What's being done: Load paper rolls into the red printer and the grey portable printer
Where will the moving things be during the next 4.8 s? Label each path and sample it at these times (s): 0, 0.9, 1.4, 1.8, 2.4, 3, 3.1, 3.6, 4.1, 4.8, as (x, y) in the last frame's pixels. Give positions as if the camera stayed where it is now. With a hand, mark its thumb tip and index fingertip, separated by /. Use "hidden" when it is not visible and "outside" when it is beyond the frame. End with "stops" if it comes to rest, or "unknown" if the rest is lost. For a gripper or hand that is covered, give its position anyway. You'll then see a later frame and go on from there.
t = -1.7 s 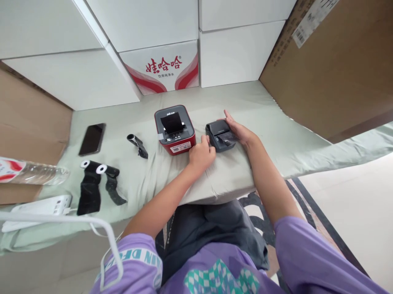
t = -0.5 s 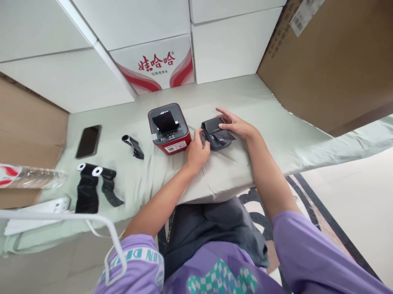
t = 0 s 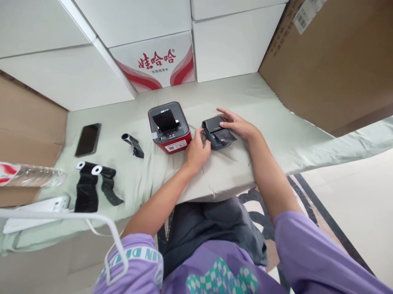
left hand: (206, 141)/(205, 129) (208, 139)/(208, 127) (212, 131)/(204, 122) (208, 133)/(202, 122) (203, 145)/(206, 135) (204, 145)/(205, 134) (203, 145)/(204, 134) (203, 146)/(206, 134) (203, 147)/(206, 134) (204, 144)/(204, 132)
right hand: (219, 125)/(214, 110) (219, 126)/(213, 113) (222, 126)/(214, 112) (221, 127)/(217, 107) (220, 118)/(218, 108) (221, 117)/(218, 108) (222, 117)/(218, 108) (222, 116)/(219, 108) (222, 116)/(219, 108) (219, 127)/(216, 110)

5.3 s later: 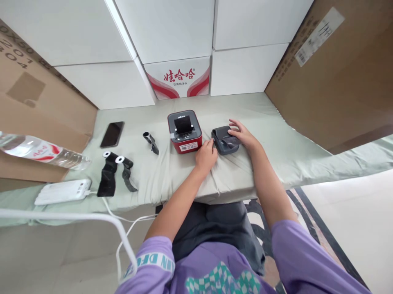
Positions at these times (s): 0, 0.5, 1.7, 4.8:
grey portable printer: (225, 140) (223, 138) (204, 135) (204, 135)
white paper roll with grey tail: (126, 166) (126, 166) (126, 166) (172, 95)
paper roll with black tail: (183, 124) (183, 124) (184, 126) (136, 153)
left hand: (213, 148)/(213, 139) (180, 137)/(185, 131) unknown
right hand: (228, 131)/(228, 120) (220, 151)/(230, 137) (191, 121)/(182, 123) (165, 101)/(165, 99)

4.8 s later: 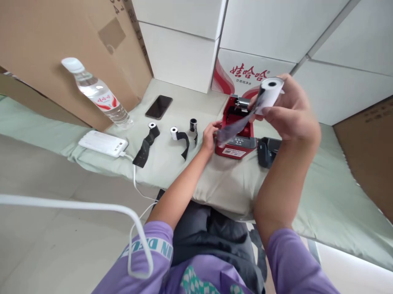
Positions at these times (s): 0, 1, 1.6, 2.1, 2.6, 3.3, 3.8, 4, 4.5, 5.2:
red printer: (236, 133) (237, 134) (236, 134) (239, 134) (239, 134) (241, 139) (243, 140) (243, 140) (245, 140) (246, 139)
white paper roll with grey tail: (268, 96) (234, 126) (232, 130) (235, 132) stops
left hand: (217, 127)/(221, 123) (216, 128)/(221, 123) (217, 128)/(221, 124) (217, 128)/(221, 124) (217, 128)/(221, 124) (227, 131)/(228, 121) (231, 132)/(228, 118) (234, 137)/(231, 120) (236, 144)/(238, 143) (240, 147)/(245, 148)
right hand: (255, 100)/(252, 96) (239, 129)/(233, 124) (236, 131)/(232, 129) (255, 99)/(249, 96) (247, 110)/(241, 99) (248, 113)/(241, 118) (249, 114)/(242, 114) (251, 111)/(244, 110) (248, 114)/(242, 118) (251, 111)/(244, 114)

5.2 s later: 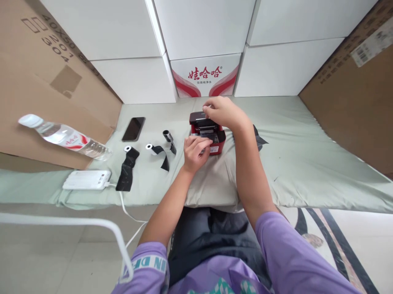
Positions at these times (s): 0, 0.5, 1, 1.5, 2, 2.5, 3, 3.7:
left hand: (207, 144)/(212, 143) (201, 140)/(203, 131) (194, 132)/(198, 131) (194, 126)/(186, 120) (194, 127)/(188, 121) (193, 128)/(189, 122) (194, 130)/(190, 123) (199, 135)/(194, 124)
right hand: (205, 108)/(202, 113) (204, 113)/(204, 120) (212, 108)/(211, 102) (209, 110)/(210, 114) (208, 111)/(210, 114) (208, 111)/(209, 114) (208, 111)/(210, 115) (256, 123)/(253, 122)

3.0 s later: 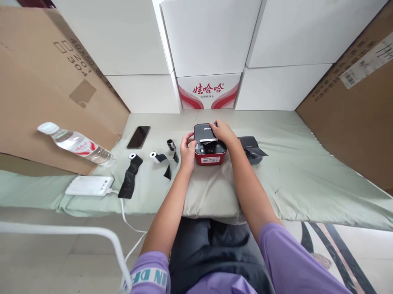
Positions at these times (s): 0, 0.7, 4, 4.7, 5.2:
right hand: (211, 123)/(212, 126) (256, 135)/(253, 134) (250, 138)/(248, 139) stops

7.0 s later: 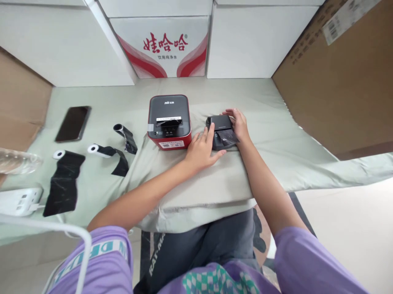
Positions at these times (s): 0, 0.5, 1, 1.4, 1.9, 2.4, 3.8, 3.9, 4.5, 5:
grey portable printer: (221, 131) (222, 132) (222, 132) (221, 132) (221, 132) (221, 129) (219, 126) (219, 126) (220, 136) (218, 124)
small black paper roll: hidden hidden hidden hidden hidden (223, 127) (224, 120) (224, 121) (138, 100) (152, 134)
right hand: (237, 104)/(225, 112) (235, 106)/(224, 112) (233, 107)/(225, 113) (231, 108)/(225, 113) (229, 128)/(223, 113) (224, 115)/(224, 119) (224, 129)/(222, 123) (224, 127)/(224, 120) (124, 77)/(141, 82) (137, 127)/(137, 124)

